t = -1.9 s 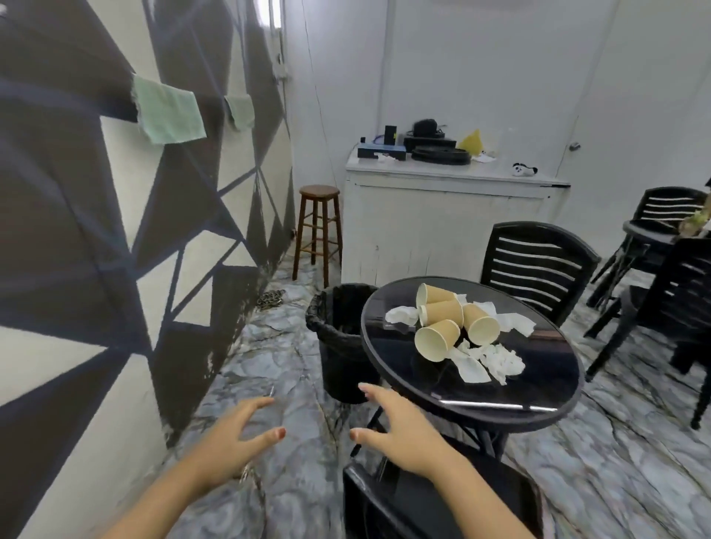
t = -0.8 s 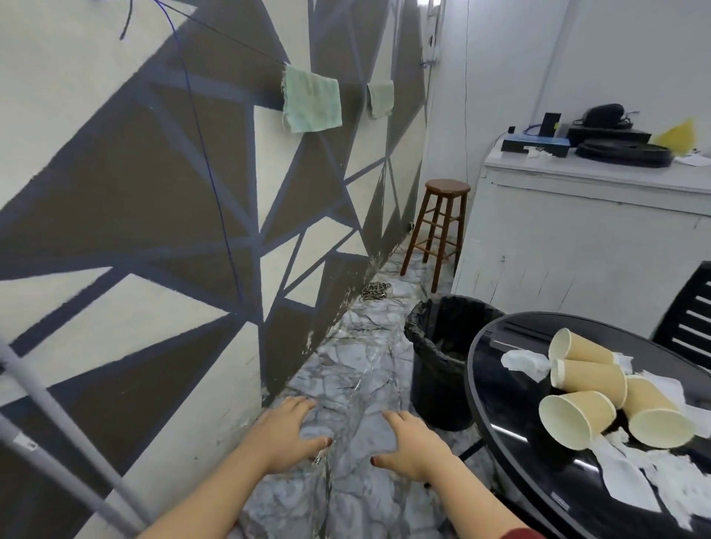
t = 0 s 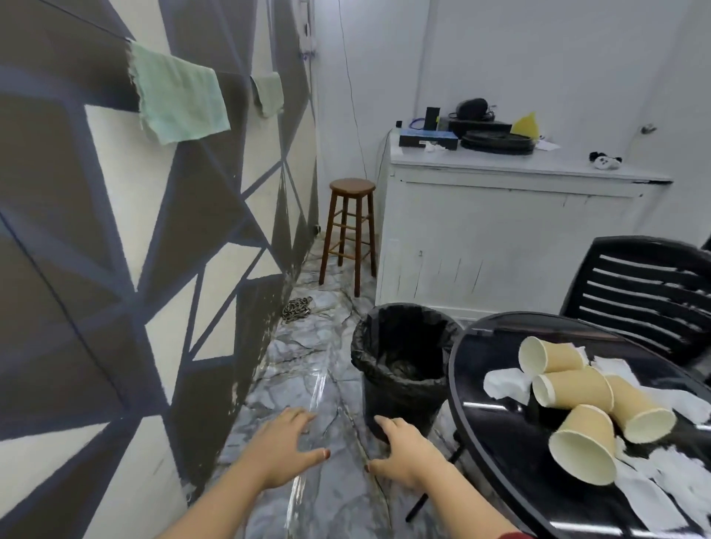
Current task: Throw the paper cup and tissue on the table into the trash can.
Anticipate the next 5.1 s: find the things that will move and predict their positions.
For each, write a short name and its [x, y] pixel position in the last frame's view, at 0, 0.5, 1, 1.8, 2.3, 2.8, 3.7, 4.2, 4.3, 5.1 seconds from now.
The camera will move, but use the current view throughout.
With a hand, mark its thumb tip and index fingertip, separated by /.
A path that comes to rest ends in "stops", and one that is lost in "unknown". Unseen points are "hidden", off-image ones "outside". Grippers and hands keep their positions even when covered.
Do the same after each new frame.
tan paper cup: [549, 356] [549, 356] [549, 356] [549, 356] [556, 359] [561, 371] [549, 342] [461, 274] [441, 270] [398, 339]
tan paper cup: [585, 443] [585, 443] [585, 443] [585, 443] [577, 437] [580, 444] [595, 409] [496, 283] [475, 278] [417, 366]
left hand: [340, 451]/[316, 408] [338, 387]/[335, 360] [431, 332]/[423, 319] [548, 344]/[565, 330] [562, 338]/[587, 343] [564, 367]/[586, 356] [550, 333]/[570, 319] [464, 268]/[472, 252] [444, 263]/[450, 248] [404, 332]/[405, 323]
right hand: [364, 463]/[375, 411] [367, 408]/[385, 372] [439, 359]/[459, 336] [565, 366]/[609, 359] [571, 390]/[625, 397] [564, 410]/[620, 406] [577, 375]/[633, 368] [485, 266]/[513, 249] [462, 261]/[488, 247] [409, 342]/[429, 338]

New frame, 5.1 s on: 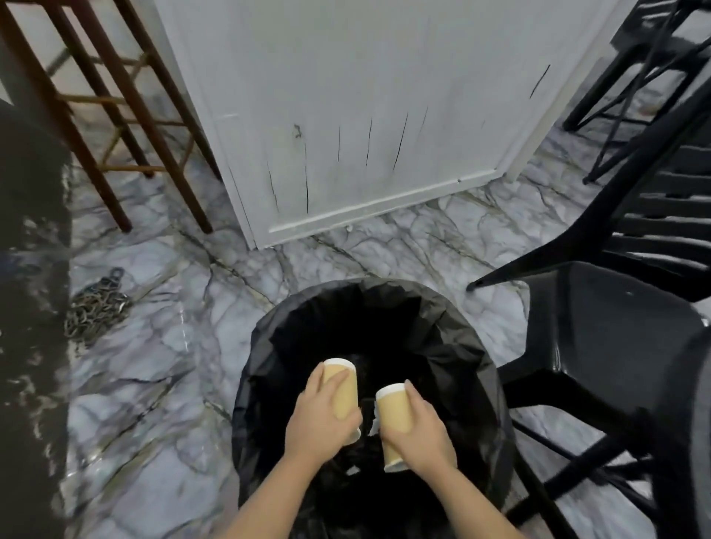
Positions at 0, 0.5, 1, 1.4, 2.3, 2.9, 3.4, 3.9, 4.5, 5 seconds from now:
tan paper cup: [394, 422] [388, 436] stops
left hand: [361, 408]/[348, 365] [359, 383]/[329, 341] [560, 306]/[500, 219] outside outside outside outside outside unknown
right hand: [378, 423]/[410, 374] [373, 412]/[410, 359] [606, 350]/[669, 269] outside unknown

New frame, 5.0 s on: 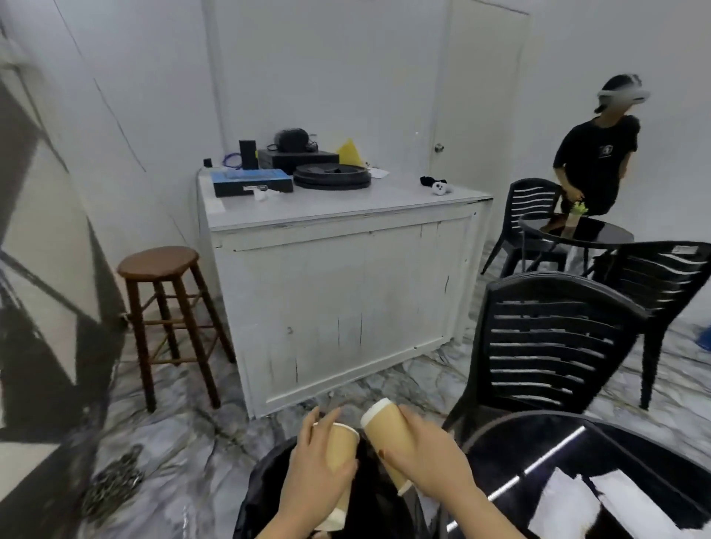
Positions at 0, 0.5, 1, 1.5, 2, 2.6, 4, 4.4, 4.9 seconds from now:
tan paper cup: [338, 467] [307, 526] outside outside stops
tan paper cup: [390, 440] [338, 495] outside [333, 506] hidden hidden hidden hidden hidden
long folded white tissue: [564, 506] [564, 506] [564, 506] [564, 506] [564, 506] [564, 506] [575, 521] outside [419, 465]
flat white tissue: outside outside outside outside outside outside outside outside [505, 502]
left hand: [357, 457]/[343, 406] [314, 503]/[305, 459] [325, 534]/[299, 496] [329, 485]/[311, 450] [389, 425]/[379, 396] outside/[626, 508] outside/[590, 535] outside [418, 471]/[434, 462]
right hand: [380, 442]/[397, 395] [327, 499]/[356, 471] outside/[355, 520] [342, 490]/[363, 459] [417, 425]/[450, 397] outside outside outside [493, 501]/[483, 469]

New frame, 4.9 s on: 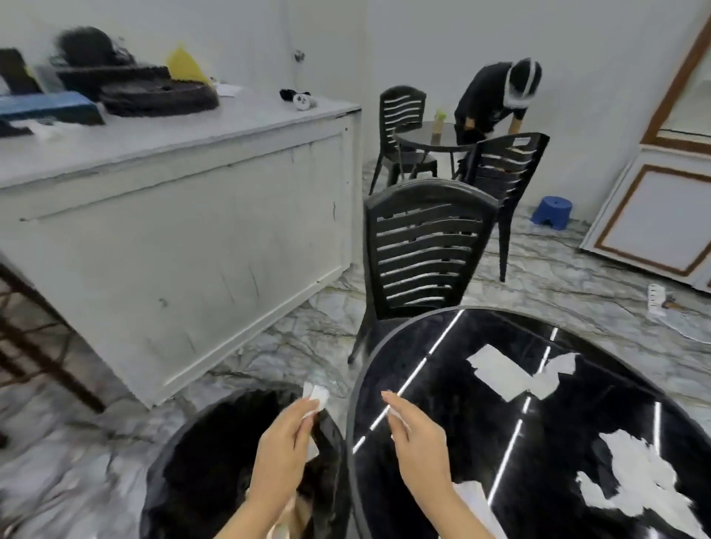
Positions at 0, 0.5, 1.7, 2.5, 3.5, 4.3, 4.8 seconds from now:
long folded white tissue: [313, 411] [219, 485] hidden hidden hidden hidden hidden
flat white tissue: [396, 418] [262, 487] hidden hidden hidden hidden hidden
creased white tissue: [478, 508] [478, 508] [478, 508] [478, 508] outside [413, 485] [208, 465]
crumpled white tissue: [642, 478] [642, 478] [642, 478] [642, 478] [624, 480] [474, 417] [263, 405]
left hand: [312, 419]/[325, 405] [215, 489]/[225, 475] [300, 382]/[283, 347] [525, 527]/[514, 464] [485, 490]/[484, 471] [422, 447]/[434, 432] [209, 430]/[224, 410]
right hand: [386, 419]/[372, 395] [262, 495]/[236, 488] [314, 372]/[347, 327] [590, 470]/[646, 432] [589, 471]/[597, 454] [461, 428]/[456, 420] [265, 423]/[264, 403]

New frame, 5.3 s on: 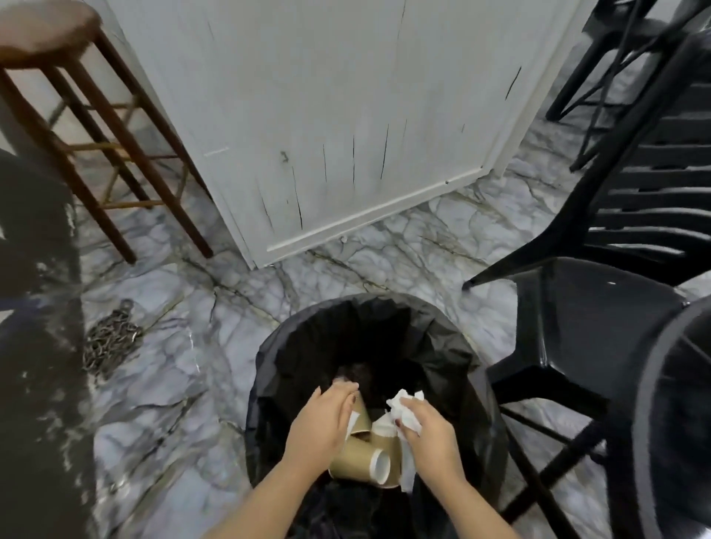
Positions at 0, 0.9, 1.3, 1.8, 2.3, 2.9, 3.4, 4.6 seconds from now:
creased white tissue: [350, 420] [334, 473] hidden hidden hidden hidden hidden hidden
crumpled white tissue: [405, 411] [389, 466] hidden hidden hidden hidden hidden hidden
square white tissue: outside outside outside outside outside outside outside [449, 341]
twisted white tissue: outside outside outside outside outside outside outside [533, 367]
left hand: [348, 393]/[359, 378] [368, 385]/[345, 339] [580, 281]/[483, 200] unknown
right hand: [400, 425]/[396, 407] [381, 397]/[412, 344] [568, 297]/[637, 218] outside outside outside outside [520, 364]/[536, 329]

